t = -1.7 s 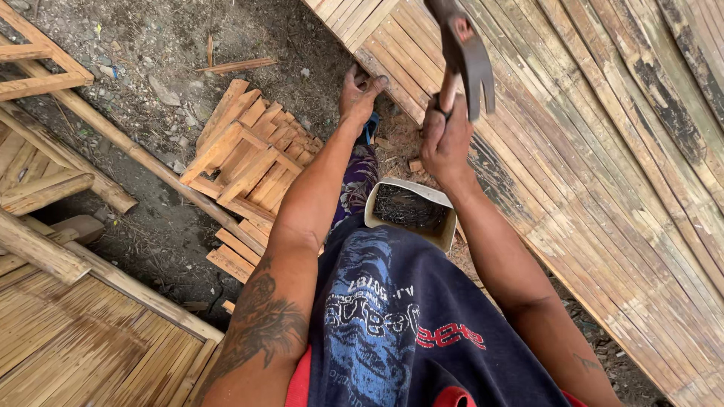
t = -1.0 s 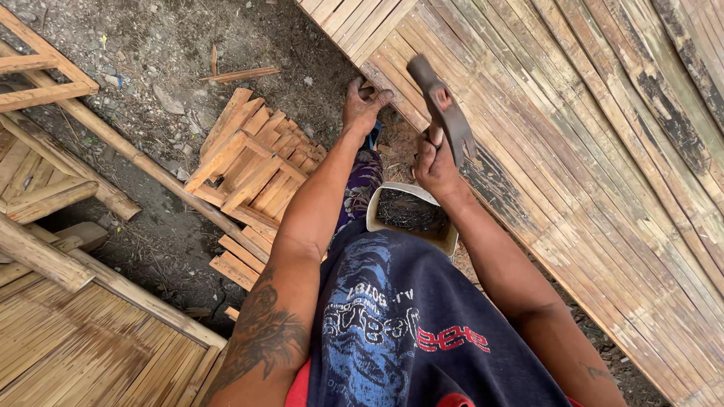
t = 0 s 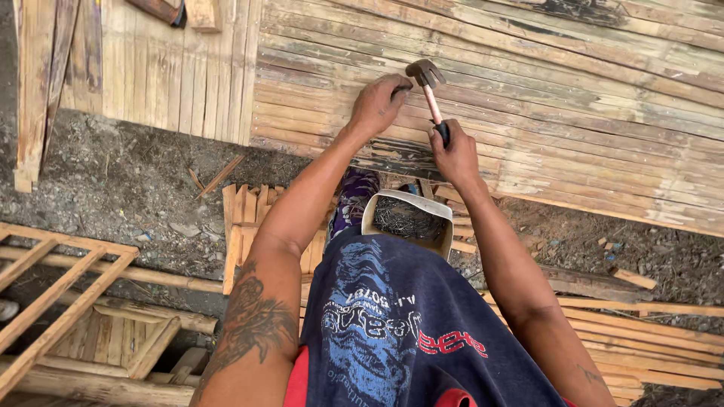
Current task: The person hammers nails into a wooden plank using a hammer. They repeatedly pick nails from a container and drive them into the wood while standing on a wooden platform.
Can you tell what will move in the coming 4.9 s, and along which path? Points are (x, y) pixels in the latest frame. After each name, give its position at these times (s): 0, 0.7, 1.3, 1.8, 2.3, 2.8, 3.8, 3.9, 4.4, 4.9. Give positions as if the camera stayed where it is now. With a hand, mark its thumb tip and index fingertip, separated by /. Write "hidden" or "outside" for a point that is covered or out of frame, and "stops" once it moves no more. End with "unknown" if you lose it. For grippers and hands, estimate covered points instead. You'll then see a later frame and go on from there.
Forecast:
claw hammer: (431, 99) (528, 120) (554, 183) (586, 278) (629, 330) (664, 315) outside outside outside outside
long bamboo slat with dark stain: (469, 17) outside (489, 107) (480, 87) (480, 87) (480, 87) (709, 193) (702, 191) (670, 209) (701, 212)
left hand: (405, 92)/(407, 84) outside (500, 121)/(494, 103) (465, 269)/(458, 266) (517, 293)/(509, 285) (576, 304)/(570, 302) outside outside outside outside
right hand: (433, 133)/(441, 135) (506, 140)/(504, 147) (525, 181)/(518, 184) (562, 279)/(555, 280) (612, 327)/(603, 328) (649, 317)/(638, 317) outside outside outside outside

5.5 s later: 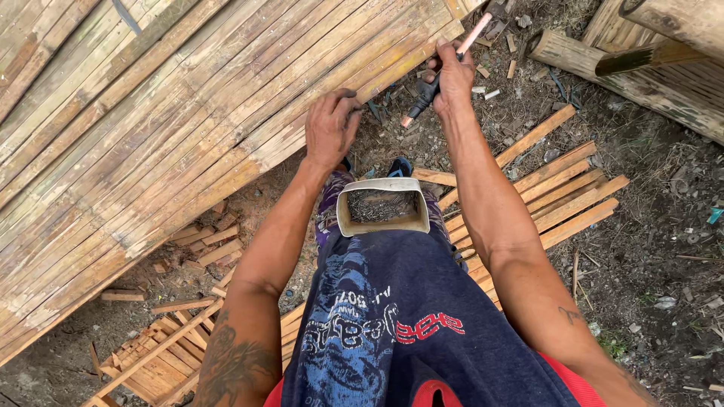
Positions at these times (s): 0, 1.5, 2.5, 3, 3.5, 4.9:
claw hammer: (469, 41) (471, 88) (457, 81) (465, 76) (442, 95) (386, 116)
long bamboo slat with dark stain: (232, 175) (247, 179) stops
left hand: (358, 115)/(356, 107) (431, 41)/(429, 37) (425, 73)/(417, 32) (410, 122)/(409, 105) (410, 197)/(409, 199) (339, 101)/(332, 92)
right hand: (440, 43)/(447, 47) (454, 100)/(462, 83) (461, 102)/(465, 86) (469, 88)/(477, 78) (439, 111)/(447, 111) (404, 140)/(403, 129)

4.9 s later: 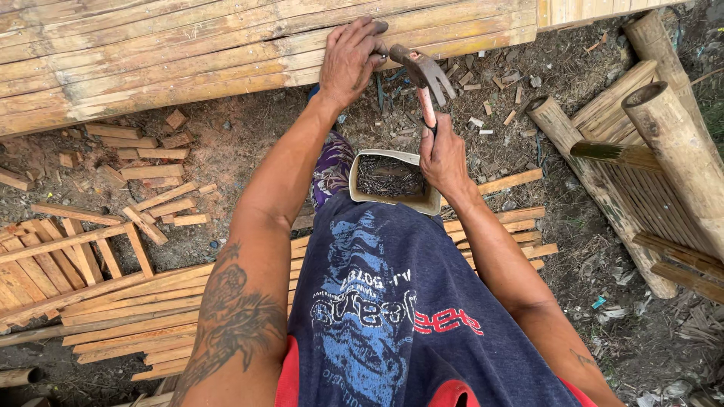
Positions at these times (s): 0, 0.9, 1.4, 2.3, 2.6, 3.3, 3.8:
claw hammer: (425, 99) (426, 94) (439, 66) (412, 63) (394, 83) (350, 87) (361, 81)
left hand: (380, 59)/(382, 47) (378, 72)/(362, 62) (375, 71)/(365, 58) (375, 192)/(386, 186) (334, 113)/(337, 106) (317, 65)/(316, 55) (298, 80)/(296, 62)
right hand: (427, 129)/(433, 119) (434, 114)/(434, 98) (433, 102)/(434, 99) (419, 99)/(429, 99) (400, 111)/(407, 109) (361, 112)/(369, 107) (369, 114)/(377, 110)

